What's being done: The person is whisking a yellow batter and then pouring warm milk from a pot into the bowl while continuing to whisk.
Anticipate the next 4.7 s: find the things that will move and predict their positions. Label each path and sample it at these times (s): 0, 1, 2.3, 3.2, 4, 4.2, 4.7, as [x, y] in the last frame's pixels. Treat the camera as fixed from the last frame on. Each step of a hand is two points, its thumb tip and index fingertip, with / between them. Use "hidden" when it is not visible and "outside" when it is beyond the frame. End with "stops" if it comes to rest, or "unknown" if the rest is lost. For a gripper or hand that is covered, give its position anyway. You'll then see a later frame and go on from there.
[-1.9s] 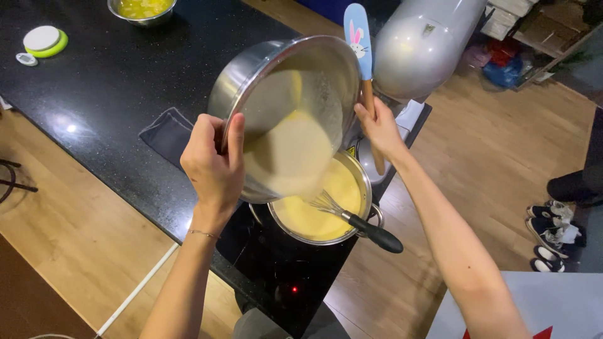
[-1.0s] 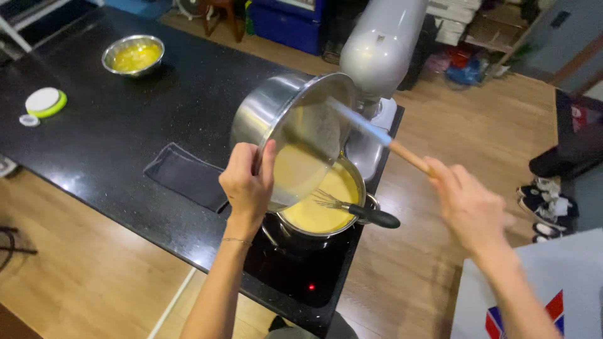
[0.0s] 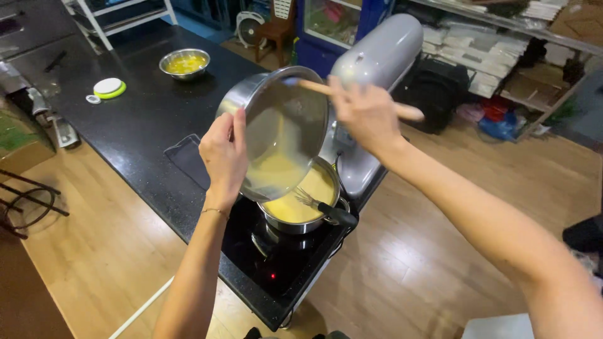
large stainless steel mixing bowl: [275, 132] [285, 122] [286, 118] [278, 120] [265, 115] [272, 113] [269, 101]
blue bunny spatula with wooden handle: [351, 96] [311, 109] [338, 61] [337, 89] [356, 139] [338, 154] [335, 155]
left hand: [240, 110]/[234, 134] [240, 97]/[235, 118] [232, 91]/[229, 115] [236, 87]/[233, 106] [239, 90]/[233, 109] [237, 95]/[230, 113] [237, 100]/[228, 118]
right hand: [344, 103]/[335, 78] [298, 115]/[289, 99] [338, 68]/[335, 51] [336, 97]/[337, 88] [355, 145]/[365, 143] [340, 162]/[342, 149] [353, 167]/[341, 142]

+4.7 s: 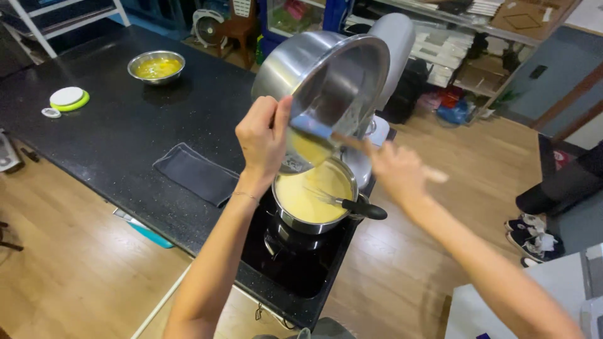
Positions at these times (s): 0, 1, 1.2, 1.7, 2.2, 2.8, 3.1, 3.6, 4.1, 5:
large stainless steel mixing bowl: [321, 97] [329, 109] [335, 111] [339, 104] [338, 107] [328, 108] [329, 112] [327, 111] [322, 96] [332, 97]
blue bunny spatula with wooden handle: [366, 148] [380, 173] [375, 180] [399, 130] [361, 162] [410, 144] [379, 137] [398, 132] [367, 157] [378, 135]
left hand: [288, 98]/[275, 118] [300, 132]/[289, 151] [299, 143]/[287, 159] [306, 133]/[296, 148] [287, 135]/[280, 154] [259, 133]/[265, 152] [258, 128]/[265, 149] [252, 123]/[259, 147] [254, 113]/[264, 133] [268, 115]/[276, 127]
right hand: [384, 158]/[372, 134] [392, 184]/[391, 169] [389, 186]/[385, 175] [400, 141]/[400, 122] [373, 166]/[369, 157] [420, 147]/[411, 131] [379, 130]/[357, 115] [408, 142]/[380, 125] [379, 164]/[360, 144] [394, 148]/[384, 123]

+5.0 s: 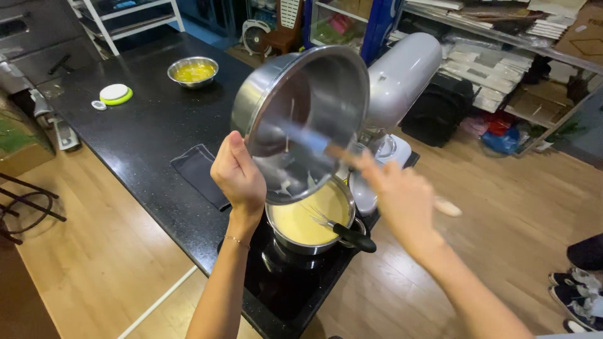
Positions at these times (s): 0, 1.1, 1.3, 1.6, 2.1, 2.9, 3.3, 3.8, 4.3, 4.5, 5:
large stainless steel mixing bowl: [301, 122] [299, 130] [296, 131] [284, 119] [280, 121] [306, 133] [303, 139] [304, 119] [301, 125] [300, 125] [288, 134]
blue bunny spatula with wooden handle: [358, 163] [396, 193] [367, 215] [406, 167] [399, 203] [377, 177] [376, 206] [378, 160] [346, 194] [354, 213] [395, 198]
left hand: [233, 134]/[245, 145] [225, 143]/[238, 156] [222, 143]/[233, 156] [182, 120]/[199, 146] [188, 140]/[211, 156] [232, 147]/[244, 162] [215, 157]/[233, 167] [223, 159]/[240, 169] [204, 163]/[233, 173] [202, 170]/[230, 181] [221, 185]/[237, 196]
right hand: [374, 178]/[364, 152] [404, 206]/[407, 188] [382, 225]/[378, 205] [420, 180]/[422, 161] [409, 214]/[406, 201] [382, 178]/[382, 167] [387, 210]/[381, 203] [387, 175]/[385, 157] [357, 197]/[354, 192] [367, 217]/[358, 209] [389, 207]/[381, 188]

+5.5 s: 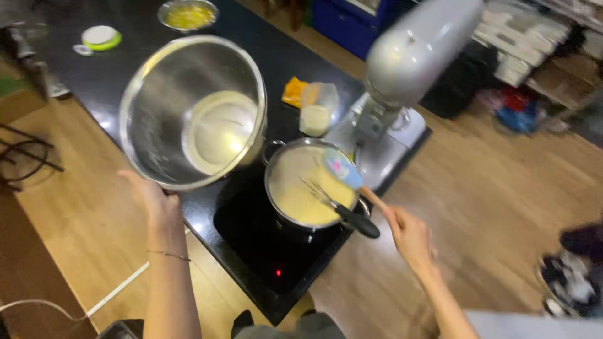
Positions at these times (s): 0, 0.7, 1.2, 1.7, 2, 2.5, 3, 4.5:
large stainless steel mixing bowl: [193, 113] [210, 64] [232, 35] [234, 94] [145, 127] [172, 126] [212, 138] [185, 139]
blue bunny spatula with wooden handle: [377, 202] [388, 93] [337, 183] [394, 174] [361, 180] [342, 188] [183, 144] [187, 163]
left hand: [117, 168]/[148, 148] [81, 97]/[131, 97] [113, 77]/[159, 61] [124, 162]/[170, 162] [31, 207]/[77, 187] [83, 134]/[112, 132] [137, 135]/[161, 141] [244, 249]/[219, 212]
right hand: [387, 215]/[390, 211] [409, 107]/[410, 90] [356, 191]/[356, 177] [381, 179]/[383, 157] [377, 192]/[375, 185] [344, 217]/[349, 191] [161, 149]/[167, 145] [387, 215]/[387, 203]

